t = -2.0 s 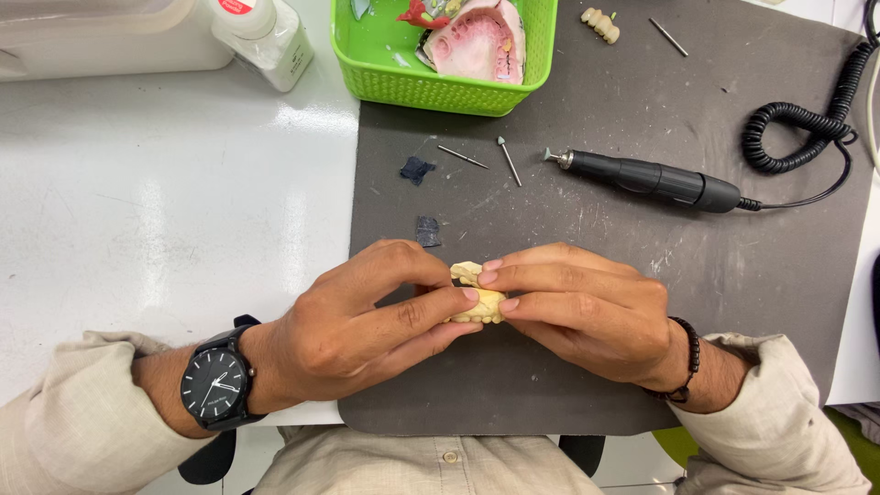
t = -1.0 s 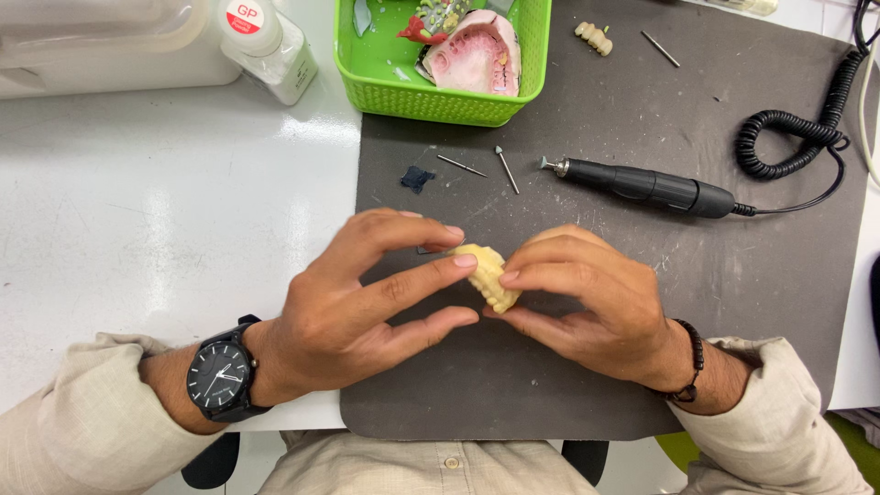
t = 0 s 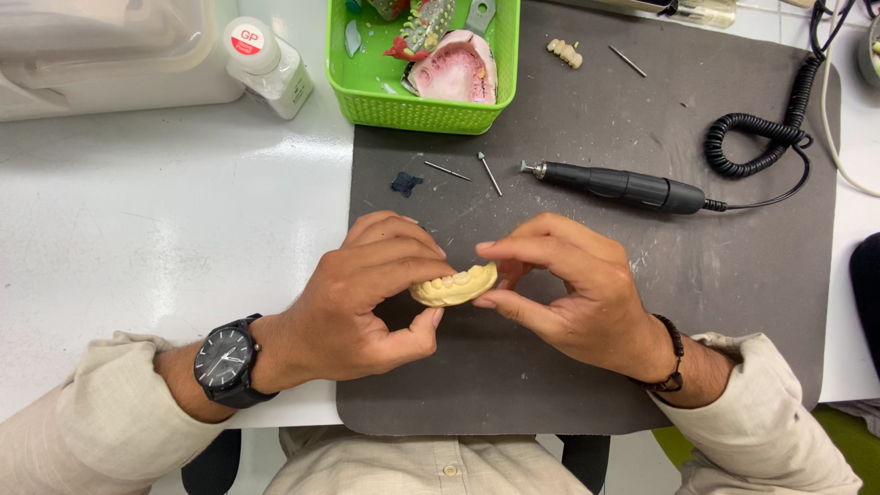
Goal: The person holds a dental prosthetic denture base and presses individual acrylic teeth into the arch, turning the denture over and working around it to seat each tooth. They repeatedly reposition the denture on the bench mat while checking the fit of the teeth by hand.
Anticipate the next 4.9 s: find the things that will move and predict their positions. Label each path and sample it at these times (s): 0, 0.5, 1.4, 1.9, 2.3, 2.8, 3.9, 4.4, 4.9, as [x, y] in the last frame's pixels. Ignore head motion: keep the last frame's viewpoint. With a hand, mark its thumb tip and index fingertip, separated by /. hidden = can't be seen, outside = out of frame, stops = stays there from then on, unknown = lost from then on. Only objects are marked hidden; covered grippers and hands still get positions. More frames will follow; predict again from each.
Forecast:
yellow dental arch model: [455, 287] [464, 273] [466, 293] [466, 298] [468, 292] [463, 297] [457, 277] [455, 270] [450, 258]
left hand: [433, 318]/[450, 275] [447, 301]/[445, 254] [448, 315]/[453, 269] [449, 321]/[453, 274] [450, 321]/[454, 268] [452, 328]/[452, 280] [414, 274]/[433, 210] [435, 323]/[453, 282] [424, 310]/[445, 287]
right hand: [480, 304]/[483, 252] [488, 290]/[499, 249] [481, 320]/[473, 279] [479, 327]/[480, 285] [480, 318]/[493, 274] [477, 314]/[487, 276] [491, 310]/[492, 279] [485, 307]/[483, 280] [468, 300]/[467, 282]

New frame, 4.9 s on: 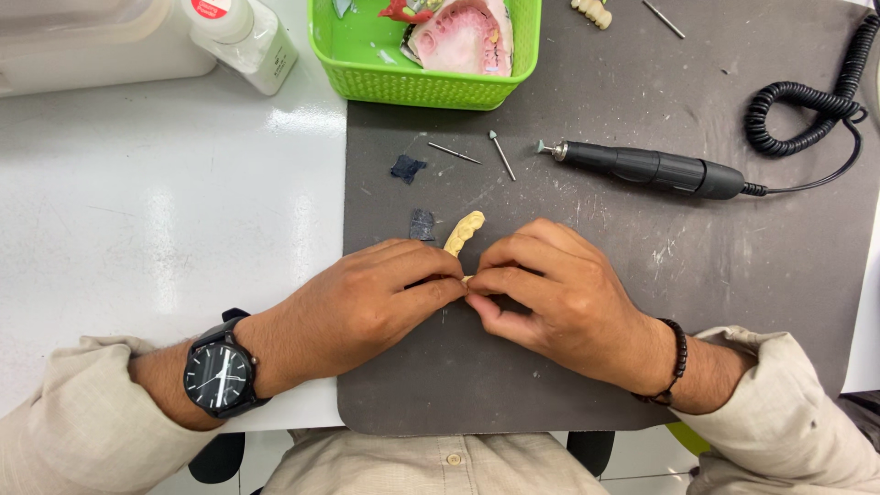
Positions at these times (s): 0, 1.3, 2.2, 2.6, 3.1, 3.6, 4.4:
yellow dental arch model: [458, 254] [477, 286] [466, 288] [464, 285] [464, 288] [474, 317] [480, 354]
larger ivory acrylic tooth: hidden [497, 291] [493, 315] [494, 308] [492, 312] hidden hidden
smaller ivory acrylic tooth: hidden [482, 293] [479, 319] [479, 312] [478, 315] hidden hidden
left hand: [431, 312]/[453, 288] [456, 328]/[458, 289] [457, 318]/[475, 280] [452, 319]/[463, 282] [456, 316]/[471, 286] [446, 333]/[465, 335] [455, 378]/[466, 385]
right hand: [478, 301]/[478, 283] [508, 324]/[514, 261] [501, 326]/[516, 294] [501, 310]/[513, 277] [502, 312]/[512, 282] [501, 312]/[511, 289] [483, 357]/[502, 307]

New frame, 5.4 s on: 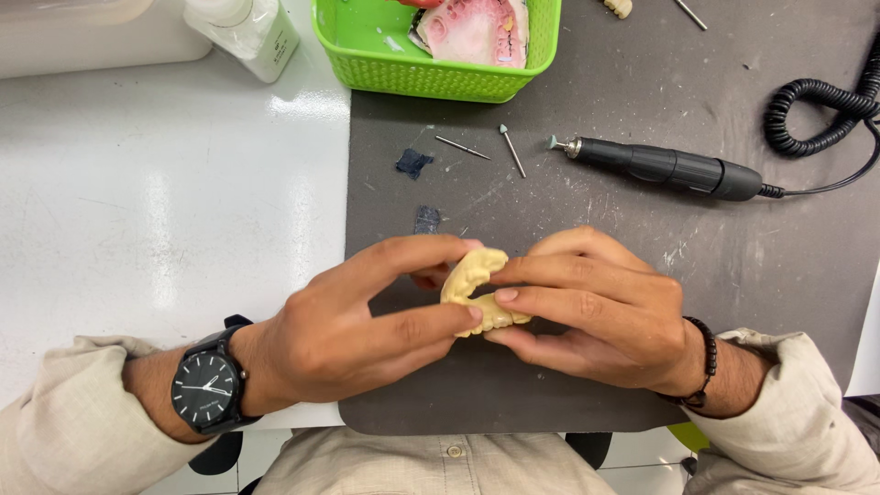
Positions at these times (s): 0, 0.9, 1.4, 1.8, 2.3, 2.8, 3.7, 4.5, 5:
yellow dental arch model: [474, 293] [455, 281] [460, 285] [454, 281] [455, 281] [455, 281] [460, 281] [453, 286] [453, 286]
larger ivory acrylic tooth: hidden [483, 303] [496, 267] stops
smaller ivory acrylic tooth: hidden [472, 304] [472, 304] [471, 306] [473, 308] [479, 315] [501, 323] [481, 352] [485, 352]
left hand: [452, 322]/[465, 298] [453, 327]/[461, 300] [453, 336]/[456, 302] [453, 329]/[455, 303] [453, 329]/[457, 301] [453, 332]/[459, 301] [457, 337]/[461, 295] [450, 370]/[472, 361] [462, 386]/[467, 372]
right hand: [495, 322]/[510, 289] [486, 323]/[482, 297] [504, 273]/[502, 254] [477, 323]/[474, 302] [478, 325]/[477, 303] [487, 326]/[483, 307] [508, 336]/[500, 307] [492, 369]/[484, 346] [493, 370]/[492, 351]

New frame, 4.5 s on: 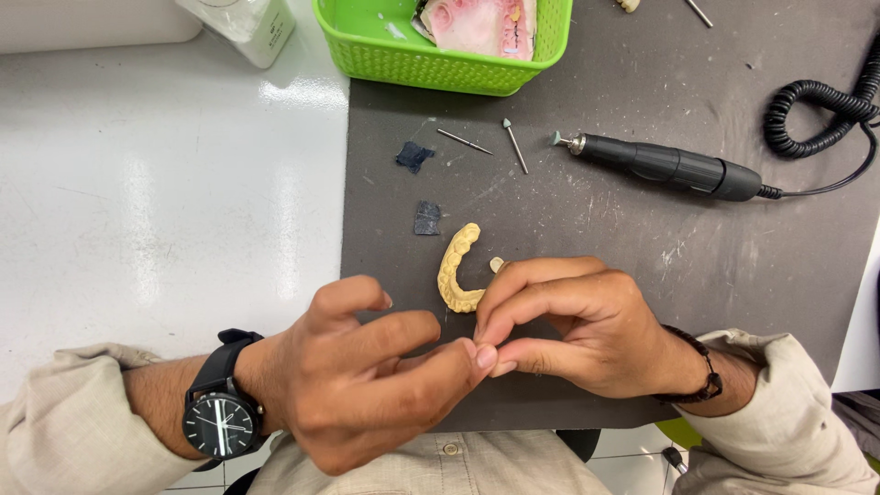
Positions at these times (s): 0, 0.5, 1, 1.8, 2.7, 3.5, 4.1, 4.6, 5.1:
larger ivory acrylic tooth: [496, 264] [496, 264] [496, 264] [496, 264] [496, 264] [529, 273] [515, 291] [504, 294] [493, 297]
smaller ivory acrylic tooth: [485, 352] [489, 352] [502, 347] [485, 312] [467, 307] [485, 302] stops
left hand: [453, 370]/[478, 362] [465, 386]/[472, 372] [452, 398]/[463, 399] [460, 329]/[456, 306] [460, 326]/[456, 304] [457, 329]/[452, 301] [453, 332]/[455, 303] stops
right hand: [496, 369]/[487, 345] [496, 370]/[495, 350] [510, 352]/[503, 336] [496, 322]/[493, 307] [482, 319]/[483, 301] [528, 290]/[530, 246] [518, 306]/[519, 278] [491, 322]/[488, 299] [502, 307]/[503, 291]

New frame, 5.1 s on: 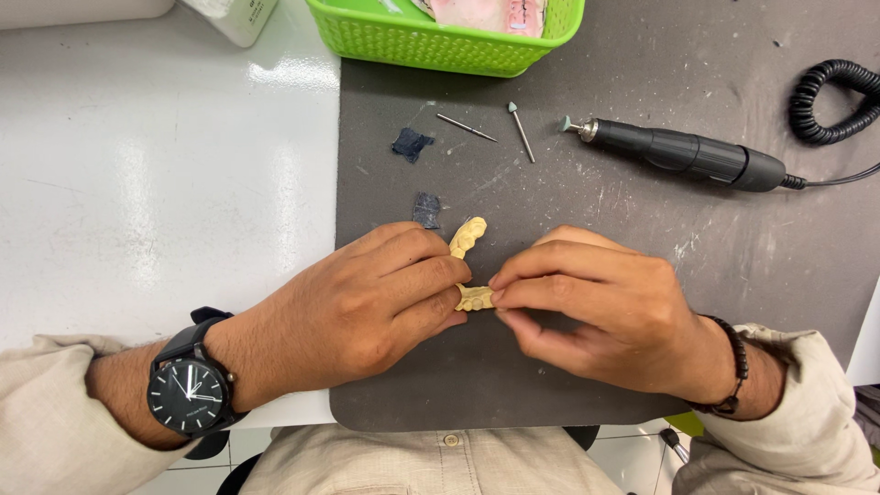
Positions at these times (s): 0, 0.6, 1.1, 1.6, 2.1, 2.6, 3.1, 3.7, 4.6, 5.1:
yellow dental arch model: [467, 282] [469, 282] [468, 272] [470, 276] [470, 275] [469, 271] [470, 271] [489, 295] [494, 301] [495, 313]
left hand: [454, 330]/[460, 299] [457, 328]/[458, 301] [473, 337]/[474, 293] [471, 326]/[472, 302] [470, 329]/[472, 302] [465, 325]/[476, 301] [463, 327]/[474, 303] [474, 338]/[476, 291] [476, 345]/[485, 295] [478, 351]/[487, 307]
right hand: [506, 308]/[507, 292] [509, 322]/[500, 298] [509, 318]/[508, 302] [491, 324]/[492, 302] [494, 330]/[491, 293] [499, 330]/[495, 306] [492, 322]/[491, 297] [502, 310]/[508, 268] [502, 331]/[514, 273] [503, 352]/[515, 290]

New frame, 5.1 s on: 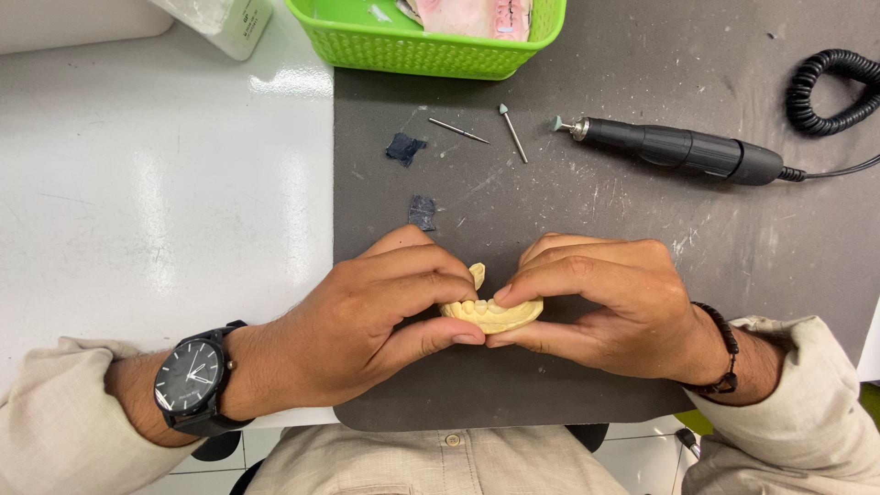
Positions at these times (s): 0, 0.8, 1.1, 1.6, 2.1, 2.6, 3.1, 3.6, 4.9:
yellow dental arch model: [488, 312] [466, 339] [471, 387] [479, 353] [474, 306] [461, 276] [475, 290] [463, 276] [491, 291]
left hand: [472, 350]/[481, 306] [454, 355]/[414, 283] [457, 396]/[456, 367] [465, 368]/[451, 332] [458, 335]/[443, 259] [464, 377]/[488, 228] [469, 391]/[502, 241] [463, 359]/[486, 217] [459, 315]/[466, 264]
right hand: [497, 351]/[507, 289] [530, 359]/[508, 327] [527, 376]/[510, 346] [534, 374]/[513, 331] [503, 340]/[505, 310] [497, 351]/[495, 323] [500, 306]/[521, 291] [510, 259]/[522, 237] [487, 312]/[526, 268]

